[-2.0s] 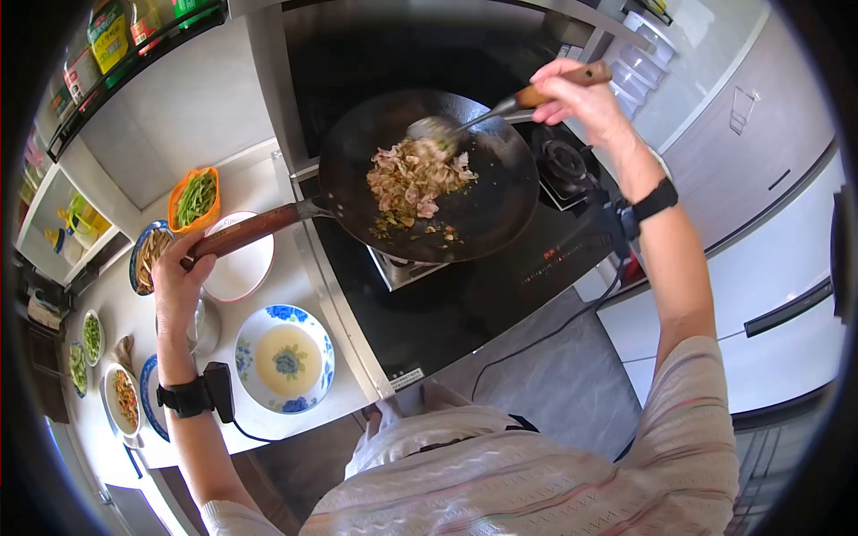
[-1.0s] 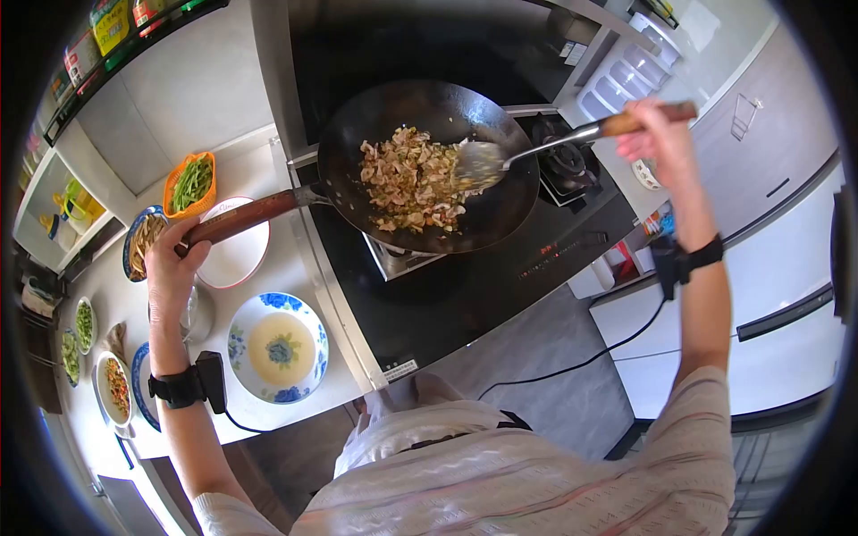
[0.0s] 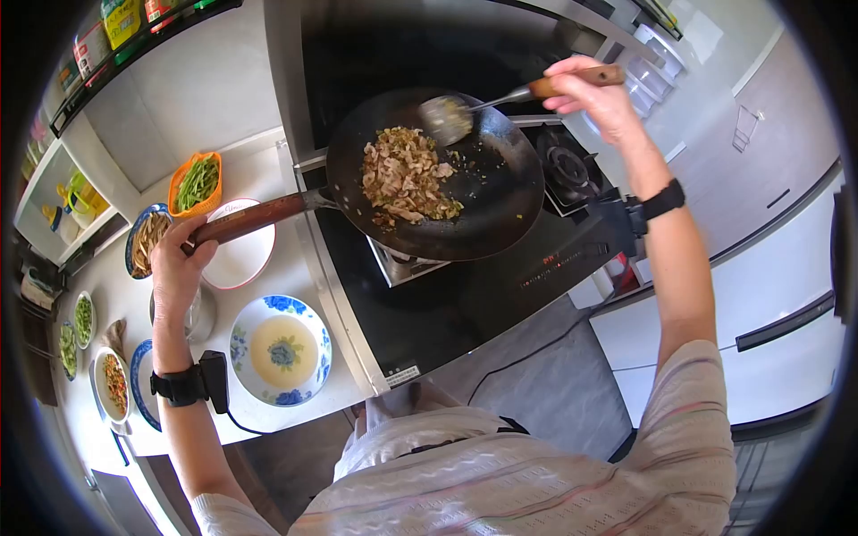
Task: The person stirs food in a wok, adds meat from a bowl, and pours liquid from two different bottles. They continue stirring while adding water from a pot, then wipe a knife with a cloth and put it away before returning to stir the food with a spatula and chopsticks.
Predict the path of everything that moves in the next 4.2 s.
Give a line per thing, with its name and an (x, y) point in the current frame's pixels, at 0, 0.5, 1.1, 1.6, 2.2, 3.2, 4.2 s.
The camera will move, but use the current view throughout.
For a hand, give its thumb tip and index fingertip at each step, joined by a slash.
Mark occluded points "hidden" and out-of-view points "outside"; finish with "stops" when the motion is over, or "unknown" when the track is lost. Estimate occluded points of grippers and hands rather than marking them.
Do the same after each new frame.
metal spatula with wooden handle: (516, 96) (508, 136) (532, 137) (540, 168) (550, 180) (575, 170) (557, 136)
small steel saucepan: (198, 315) (198, 315) (179, 305) (182, 306) (191, 335) (418, 143) (288, 176)
left hand: (209, 248)/(202, 218) (204, 253)/(192, 223) (194, 393)/(188, 381) (197, 384)/(204, 371) (216, 431)/(218, 414) (416, 243)/(419, 235) (269, 348)/(286, 314)
right hand: (554, 80)/(549, 77) (581, 121)/(574, 113) (596, 138)/(592, 131) (608, 157)/(601, 154) (615, 167)/(607, 169) (628, 158)/(616, 158) (603, 100)/(597, 104)

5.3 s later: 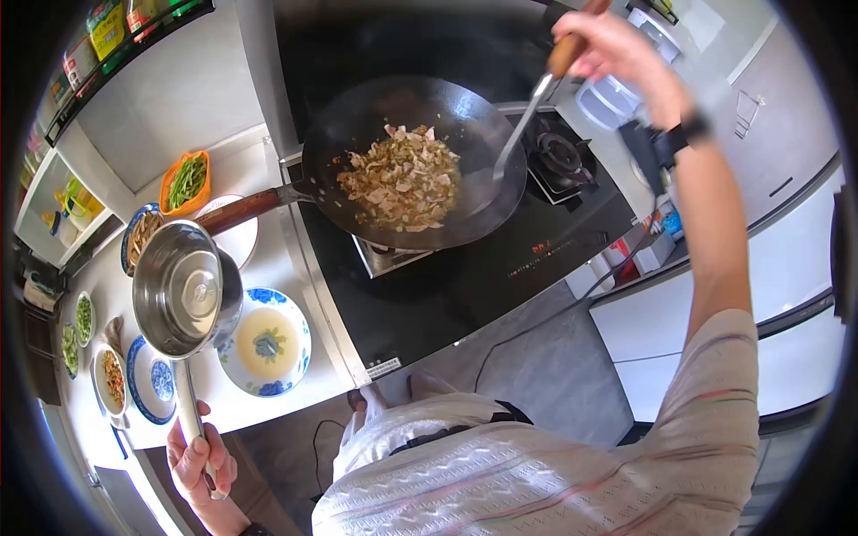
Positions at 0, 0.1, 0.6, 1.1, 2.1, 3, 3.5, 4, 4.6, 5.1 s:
metal spatula with wooden handle: (539, 91) (504, 107) (456, 111) (482, 87) (540, 77) (425, 93) (414, 75) (455, 116) (528, 96) (458, 69)
small steel saucepan: (185, 288) (191, 285) (210, 276) (239, 238) (226, 127) (152, 295) (170, 300) stops
left hand: (196, 439)/(202, 408) (198, 438)/(205, 406) (212, 437)/(219, 404) (225, 405)/(234, 367) (174, 255)/(200, 235) (170, 373)/(176, 357) (189, 374)/(196, 359) (166, 333)/(145, 304) (185, 257)/(178, 235) (187, 267)/(177, 244)
right hand: (556, 28)/(560, 42) (543, 40)/(544, 55) (504, 63)/(496, 59) (532, 42)/(525, 49) (588, 52)/(581, 54) (501, 77)/(495, 66) (475, 14)/(469, 15) (515, 63)/(502, 58) (577, 57)/(576, 62) (500, 62)/(499, 59)

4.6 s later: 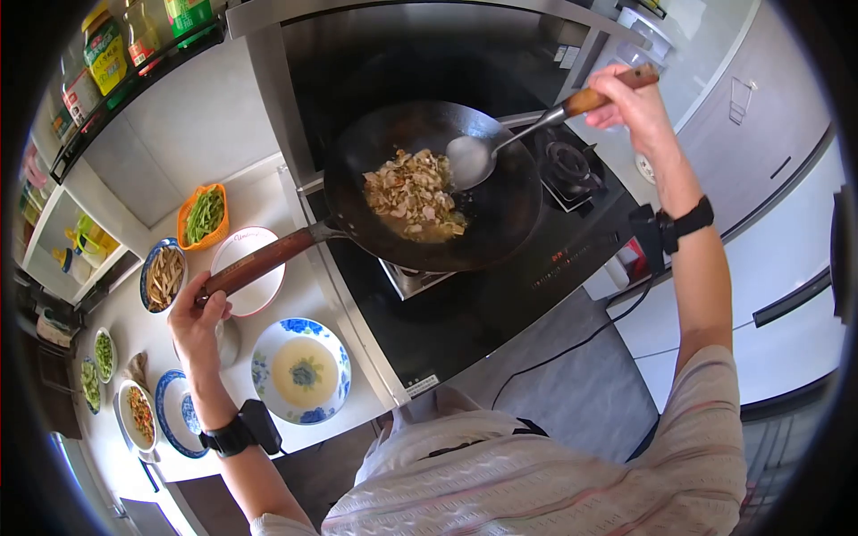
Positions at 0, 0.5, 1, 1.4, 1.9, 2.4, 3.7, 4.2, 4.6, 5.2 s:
metal spatula with wooden handle: (547, 119) (483, 98) (455, 117) (463, 111) (550, 126) (545, 142) (506, 170) (469, 156) (495, 142) (470, 114)
left hand: (219, 295)/(208, 273) (223, 305)/(209, 283) (223, 305)/(209, 282) (224, 306)/(209, 283) (223, 307)/(207, 283) (215, 314)/(196, 288) stops
right hand: (590, 80)/(588, 83) (522, 90)/(520, 87) (508, 55)/(497, 58) (500, 57)/(497, 62) (591, 91)/(588, 93) (592, 88)/(592, 95) (576, 142)/(571, 139) (537, 161)/(532, 151) (577, 99)/(561, 89) (519, 59)/(509, 59)

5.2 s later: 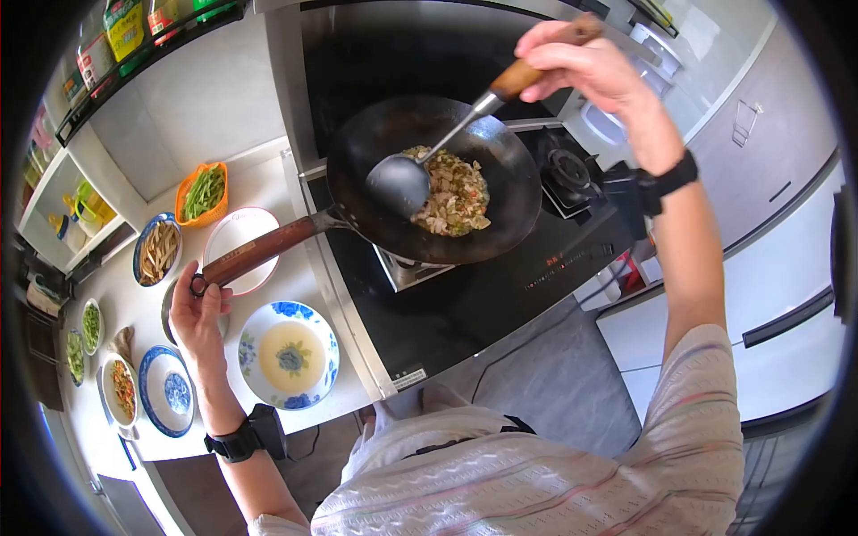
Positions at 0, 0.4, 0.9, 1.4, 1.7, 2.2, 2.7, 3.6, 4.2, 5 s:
metal spatula with wooden handle: (481, 107) (571, 115) (533, 107) (542, 159) (579, 121) (490, 118) (471, 117) (476, 179) (465, 165) (493, 168)
right hand: (533, 58)/(523, 58) (604, 56)/(599, 62) (573, 83)/(569, 84) (597, 132)/(591, 134) (625, 83)/(620, 88) (544, 102)/(540, 101) (533, 69)/(526, 68) (536, 208)/(537, 193) (547, 171)/(547, 160) (572, 160)/(566, 153)

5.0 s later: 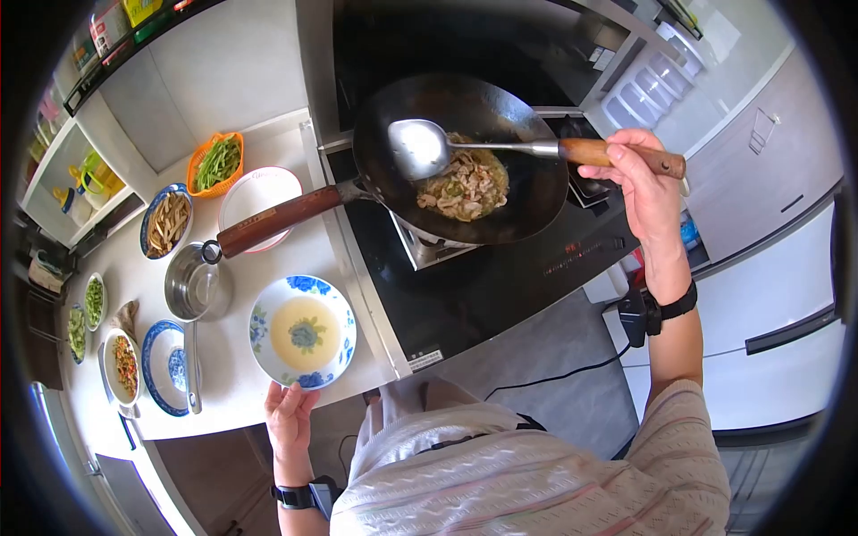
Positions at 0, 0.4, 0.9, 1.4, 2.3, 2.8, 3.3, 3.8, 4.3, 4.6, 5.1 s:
metal spatula with wooden handle: (536, 147) (565, 143) (612, 177) (601, 178) (566, 156) (583, 153) (598, 150) (545, 217) (568, 213) (568, 213) (590, 173)
blue floral bowl: (303, 332) (297, 320) (296, 311) stops
red-capped dark sauce bottle: hidden hidden outside outside hidden hidden (125, 367) (441, 300) (497, 303) (511, 306) (420, 188)
left hand: (296, 385)/(291, 368) (292, 372)/(286, 357) (168, 377)/(137, 351) (121, 31)/(103, 26) outside unknown
right hand: (614, 147)/(608, 140) (639, 138)/(631, 133) (672, 189)/(670, 184) (666, 192)/(664, 188) (633, 171)/(631, 166) unknown

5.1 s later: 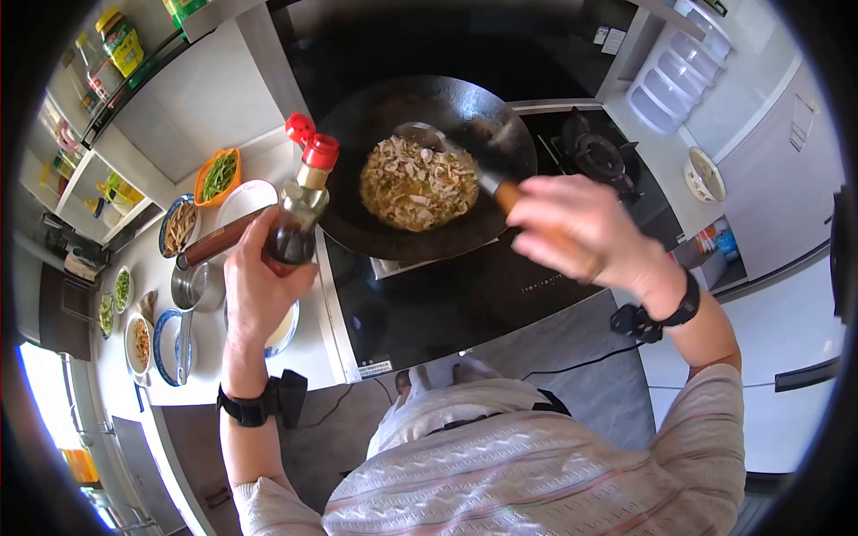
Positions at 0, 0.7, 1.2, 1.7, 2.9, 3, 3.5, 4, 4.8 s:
metal spatula with wooden handle: (485, 178) (566, 153) (564, 155) (563, 157) (550, 161) (546, 164) (532, 170) (528, 170) (525, 169)
red-capped dark sauce bottle: (300, 212) (334, 169) (336, 164) (337, 161) (152, 170) (105, 163) (111, 33) (149, 27) (150, 32)
left hand: (305, 269)/(280, 217) (306, 206)/(313, 157) (303, 198)/(318, 150) (302, 194)/(319, 145) (185, 185)/(157, 150) (126, 163)/(104, 132) (124, 24)/(108, 27) (161, 18)/(143, 28) outside
right hand: (531, 241)/(531, 221) (657, 152)/(638, 143) unknown

